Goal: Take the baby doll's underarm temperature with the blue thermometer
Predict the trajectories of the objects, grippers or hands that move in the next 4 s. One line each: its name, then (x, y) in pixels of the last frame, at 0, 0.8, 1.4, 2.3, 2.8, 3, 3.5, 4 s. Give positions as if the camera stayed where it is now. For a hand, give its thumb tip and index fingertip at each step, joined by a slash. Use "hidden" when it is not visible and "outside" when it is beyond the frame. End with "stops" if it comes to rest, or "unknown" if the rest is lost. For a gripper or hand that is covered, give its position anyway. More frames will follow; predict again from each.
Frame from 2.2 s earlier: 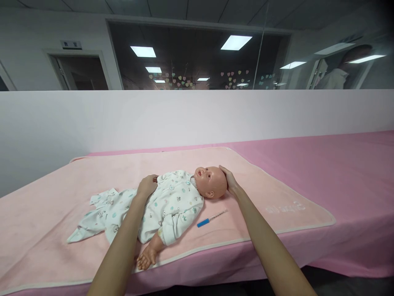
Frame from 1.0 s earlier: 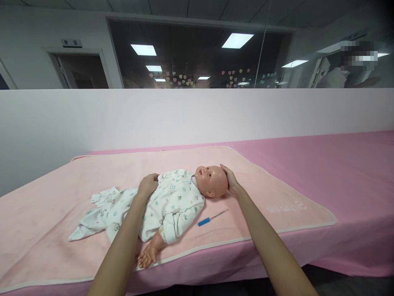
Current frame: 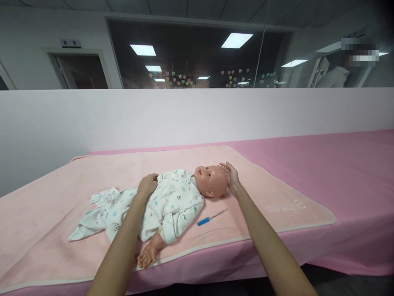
right hand: (225, 162)/(221, 165) (223, 163)/(219, 166) (219, 165)/(212, 171) (220, 164)/(212, 169) (218, 165)/(209, 171) (219, 164)/(211, 170) (218, 165)/(211, 170) (224, 162)/(219, 167)

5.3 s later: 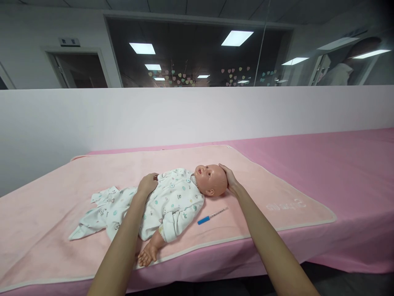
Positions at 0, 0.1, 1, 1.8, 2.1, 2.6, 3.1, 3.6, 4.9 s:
left hand: (154, 183)/(160, 177) (154, 183)/(160, 177) (182, 173)/(185, 172) (188, 181)/(188, 181) (188, 181)/(188, 181) (187, 181)/(188, 181) (187, 181)/(187, 181) (188, 181)/(190, 180) (169, 202)/(169, 200)
right hand: (219, 164)/(212, 170) (218, 165)/(211, 170) (219, 163)/(208, 169) (219, 164)/(212, 170) (219, 164)/(212, 170) (219, 164)/(211, 170) (220, 164)/(214, 169) (220, 164)/(215, 169) (225, 206)/(222, 206)

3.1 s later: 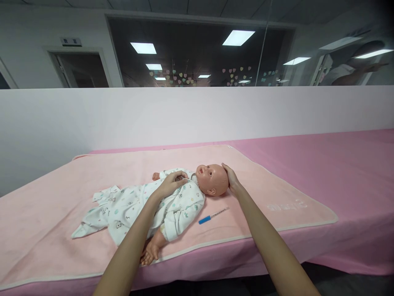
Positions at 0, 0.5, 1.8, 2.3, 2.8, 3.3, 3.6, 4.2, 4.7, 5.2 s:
left hand: (188, 180)/(188, 181) (189, 180)/(191, 180) (170, 201)/(171, 200) (173, 177)/(175, 176) (186, 179)/(190, 178) (186, 178)/(190, 178) (185, 179)/(189, 177) (184, 180)/(189, 178) (184, 181)/(186, 182) (177, 187)/(178, 185)
right hand: (221, 164)/(215, 169) (221, 164)/(216, 169) (226, 206)/(223, 206) (198, 185)/(193, 182) (191, 181)/(185, 175) (192, 182)/(187, 176) (190, 183)/(185, 177) (189, 182)/(184, 178) (188, 181)/(184, 183) (192, 179)/(188, 184)

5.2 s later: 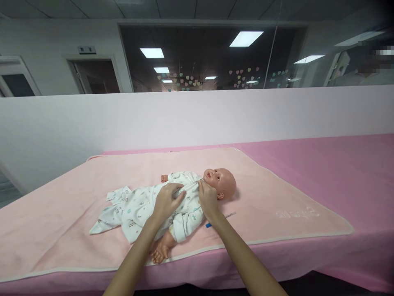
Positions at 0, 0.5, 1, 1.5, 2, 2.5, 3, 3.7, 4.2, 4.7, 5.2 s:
thermometer with blue cap: (221, 220) (221, 220) (221, 220) (221, 220) (221, 220) (221, 220) (221, 220) (206, 176) hidden hidden hidden
left hand: (186, 190)/(186, 187) (179, 193)/(180, 192) (171, 198)/(171, 197) (165, 205)/(165, 206) (163, 201)/(163, 201) (162, 202)/(162, 198) (192, 190)/(193, 189) (174, 160)/(178, 160) (177, 165)/(180, 164) (163, 174)/(165, 176) (157, 196)/(163, 193)
right hand: (199, 183)/(195, 186) (182, 194)/(177, 191) (186, 195)/(178, 189) (170, 205)/(166, 204) (167, 205)/(168, 202) (176, 200)/(172, 196) (238, 217)/(228, 210) (215, 176)/(210, 179) (188, 176)/(188, 178) (193, 173)/(194, 177) (212, 180)/(208, 181)

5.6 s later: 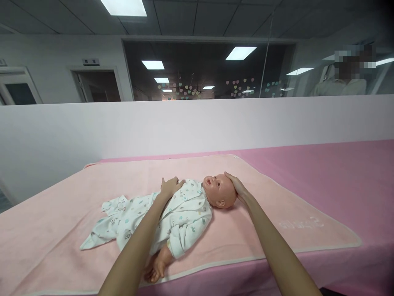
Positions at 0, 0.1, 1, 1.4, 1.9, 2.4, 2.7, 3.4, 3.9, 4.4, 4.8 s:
left hand: (185, 181)/(181, 185) (182, 179)/(178, 184) (174, 183)/(169, 190) (174, 183)/(169, 191) (164, 184)/(166, 189) (171, 186)/(173, 187) (171, 186)/(170, 182) (168, 191)/(171, 188) (169, 189)/(172, 184) (169, 187)/(169, 182) (167, 188)/(169, 185)
right hand: (225, 173)/(219, 178) (227, 175)/(219, 181) (233, 173)/(225, 175) (228, 175)/(220, 179) (228, 175)/(218, 180) (231, 174)/(223, 176) (235, 173)/(228, 174) (236, 172)/(229, 173) (228, 175)/(219, 180) (232, 174)/(225, 175) (231, 174)/(223, 177)

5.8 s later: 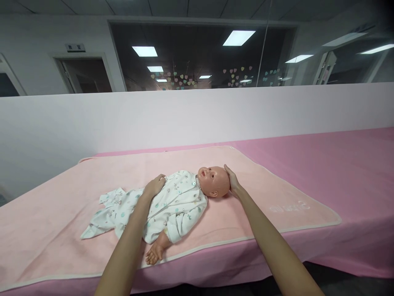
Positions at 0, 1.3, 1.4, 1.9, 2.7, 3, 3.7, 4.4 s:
left hand: (163, 179)/(166, 179) (163, 177)/(164, 173) (166, 172)/(167, 167) (193, 180)/(194, 184) (179, 168)/(178, 164) (172, 166)/(172, 163) (198, 186)/(199, 185) (198, 185)/(200, 183)
right hand: (224, 165)/(215, 168) (229, 163)/(221, 164) (228, 163)/(221, 164) (224, 165)/(220, 166) (186, 178)/(185, 175) (191, 174)/(188, 178) (216, 154)/(213, 157) (213, 151)/(210, 162)

